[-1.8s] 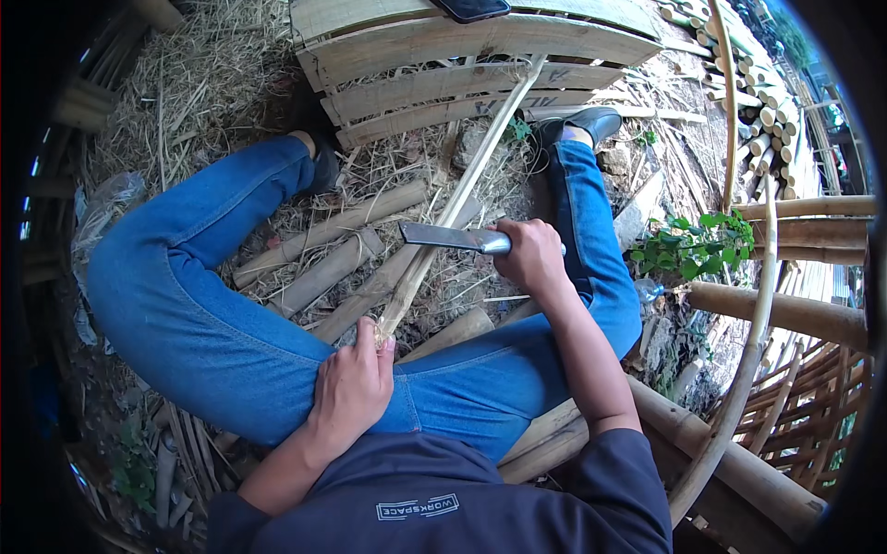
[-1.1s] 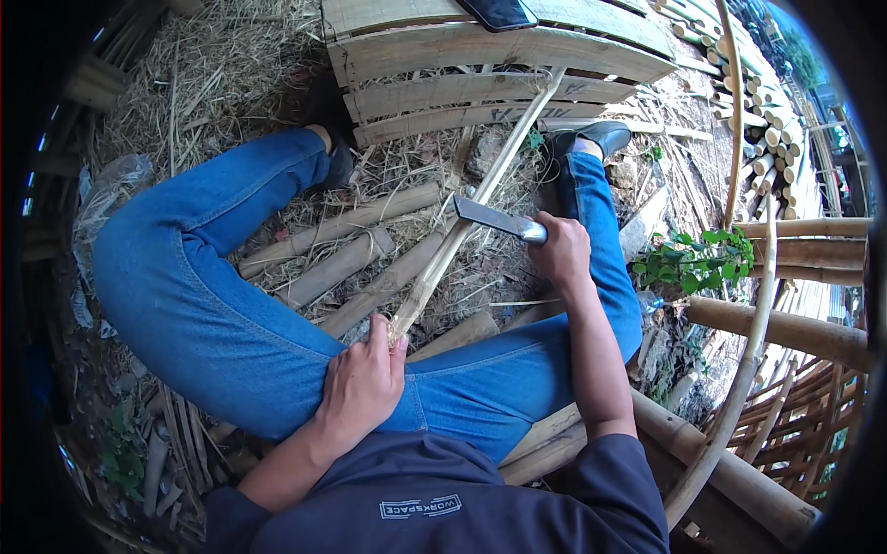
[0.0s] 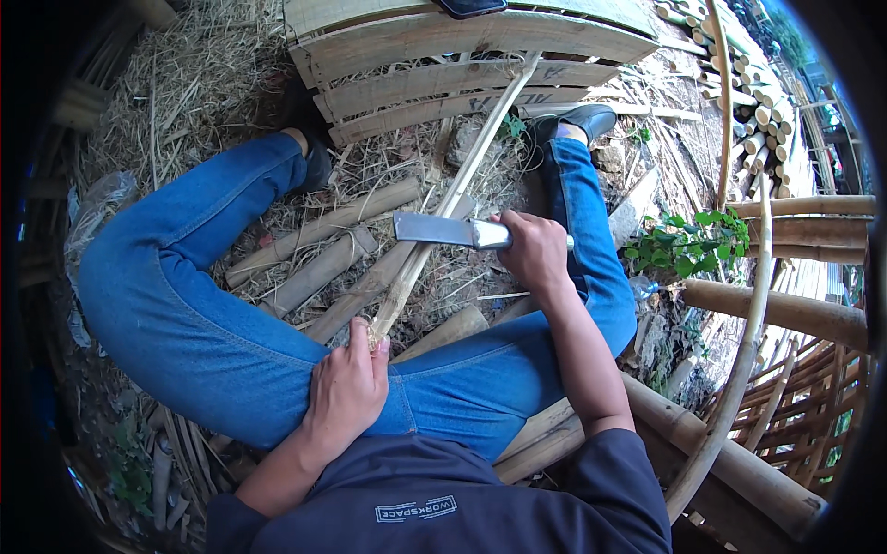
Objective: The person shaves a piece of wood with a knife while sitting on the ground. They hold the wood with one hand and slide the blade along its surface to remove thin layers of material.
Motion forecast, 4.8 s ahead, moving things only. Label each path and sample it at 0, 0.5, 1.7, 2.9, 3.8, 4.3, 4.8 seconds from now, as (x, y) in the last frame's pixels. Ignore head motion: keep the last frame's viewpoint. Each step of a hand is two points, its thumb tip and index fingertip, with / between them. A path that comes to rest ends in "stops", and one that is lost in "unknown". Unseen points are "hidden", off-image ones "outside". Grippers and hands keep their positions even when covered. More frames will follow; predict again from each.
metal knife with flat blade: (471, 233) (493, 206) (490, 194) (464, 236) (490, 214) (493, 195) (485, 198)
right hand: (497, 226)/(505, 226) (514, 201)/(525, 213) (520, 210)/(518, 203) (496, 236)/(493, 228) (518, 224)/(518, 218) (520, 205)/(523, 201) (522, 204)/(517, 198)

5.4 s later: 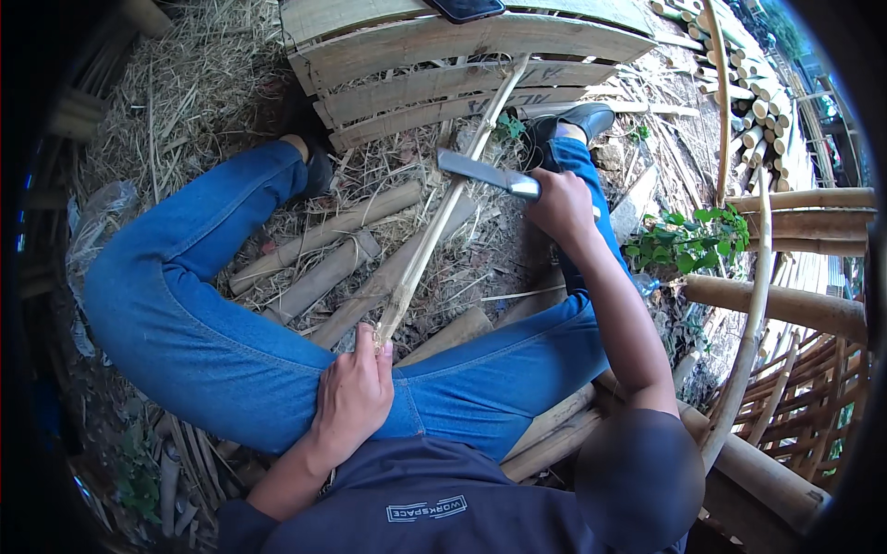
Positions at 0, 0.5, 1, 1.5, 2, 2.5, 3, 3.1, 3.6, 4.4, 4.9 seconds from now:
metal knife with flat blade: (504, 180) (484, 178) (507, 143) (525, 128) (514, 126) (500, 149) (527, 122) (516, 146) (538, 126) (457, 215) (488, 215)
left hand: (385, 343)/(372, 328) (385, 344)/(372, 330) (385, 343)/(371, 325) (386, 341)/(369, 323) (386, 344)/(368, 325) (386, 343)/(368, 326) (386, 343)/(370, 327) (386, 342)/(371, 327) (383, 344)/(365, 323) (371, 376)/(354, 354) (375, 370)/(360, 339)
right hand: (540, 186)/(537, 179) (524, 176)/(521, 172) (536, 164)/(533, 157) (554, 144)/(552, 138) (538, 158)/(537, 147) (525, 171)/(518, 156) (560, 139)/(556, 134) (553, 147)/(549, 142) (565, 149)/(566, 144) (506, 226)/(506, 216) (518, 231)/(513, 222)

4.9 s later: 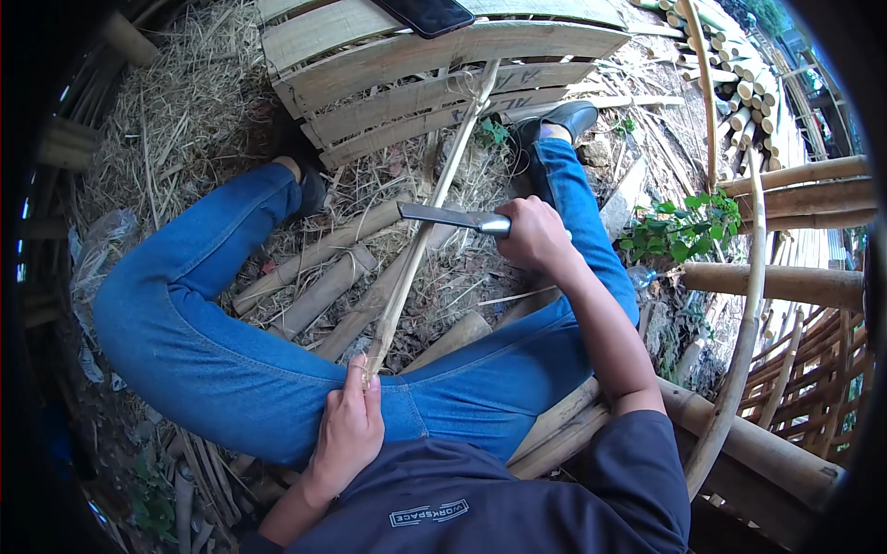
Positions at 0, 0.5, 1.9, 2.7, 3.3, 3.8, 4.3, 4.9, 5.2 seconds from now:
metal knife with flat blade: (475, 222) (463, 204) (482, 149) (473, 165) (492, 121) (483, 130) (481, 152) (445, 217) (526, 133)
left hand: (376, 380)/(359, 351) (370, 383)/(359, 360) (373, 387)/(361, 363) (369, 386)/(359, 364) (371, 386)/(357, 361) (372, 390)/(358, 366) (368, 389)/(356, 367) (370, 391)/(353, 366) (378, 396)/(365, 371)
right hand: (506, 235)/(500, 226) (500, 211)/(495, 201) (513, 165)/(515, 160) (515, 164)/(516, 158) (518, 139)/(518, 135) (514, 149)/(513, 142) (522, 143)/(520, 142) (489, 212)/(490, 200) (551, 147)/(554, 144)

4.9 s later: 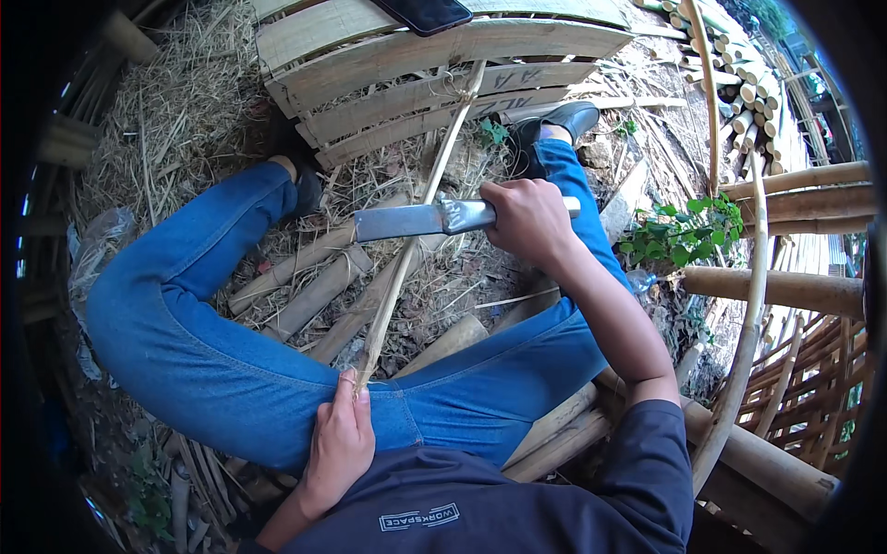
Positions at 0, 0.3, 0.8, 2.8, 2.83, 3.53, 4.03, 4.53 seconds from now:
metal knife with flat blade: (446, 217) (531, 134) (564, 118) (480, 189) (497, 173) (518, 149) (532, 129) (539, 132)
long thin bamboo strip: (419, 222) (445, 223) (430, 228) (438, 228) stops
right hand: (492, 214)/(493, 202) (557, 149)/(560, 146) (587, 147)/(590, 146) (513, 191)/(518, 177) (528, 180)/(532, 167) (548, 159)/(547, 147) (563, 148)/(562, 141) (567, 153)/(565, 143)

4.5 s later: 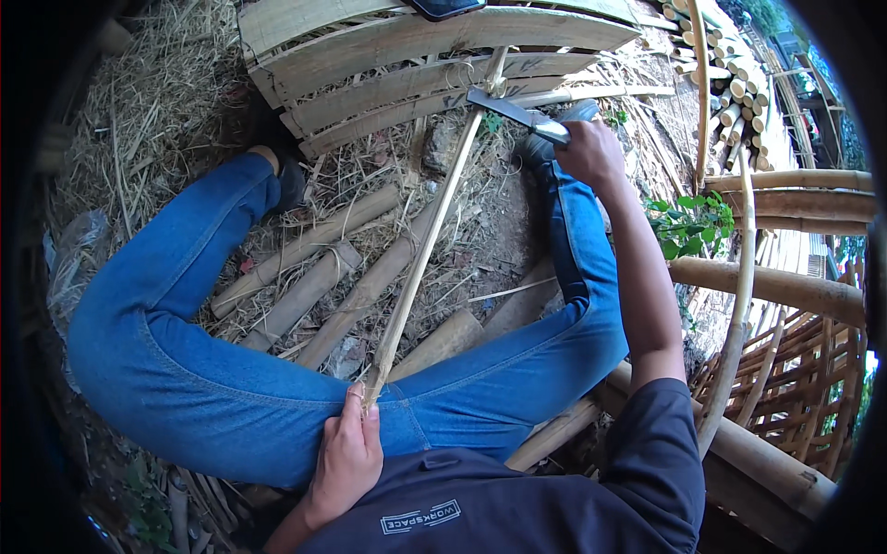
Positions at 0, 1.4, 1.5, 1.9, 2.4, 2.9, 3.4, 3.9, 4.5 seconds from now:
right hand: (561, 144)/(559, 133) (549, 138)/(549, 128) (547, 135)/(547, 128) (539, 142)/(544, 132) (522, 152)/(540, 158) (541, 144)/(549, 142) (527, 152)/(550, 170) (542, 150)/(542, 145) (539, 148)/(545, 151)

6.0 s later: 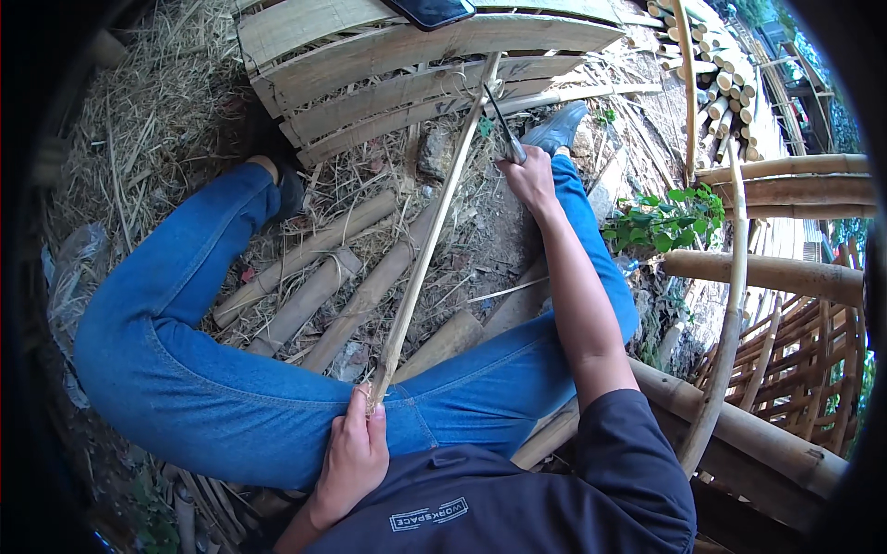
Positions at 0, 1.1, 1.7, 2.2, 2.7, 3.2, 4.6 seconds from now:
metal knife with flat blade: (510, 138) (494, 155) (457, 224) (468, 197) (437, 239) (431, 252) (430, 225)
long thin bamboo strip: (437, 226) (432, 222) (427, 207) (433, 203) (427, 204) (422, 204) (429, 205)
left hand: (380, 406)/(372, 382) (380, 397)/(364, 371) (372, 385)/(364, 369) (375, 381)/(359, 358) (372, 376)/(360, 358) (373, 371)/(364, 358) (377, 369)/(373, 356)
right hand: (502, 156)/(511, 161) (494, 176)/(505, 182) (481, 242)/(478, 236) (483, 232)/(484, 226) (467, 255)/(469, 248) (453, 263)/(460, 259) (480, 251)/(486, 236)

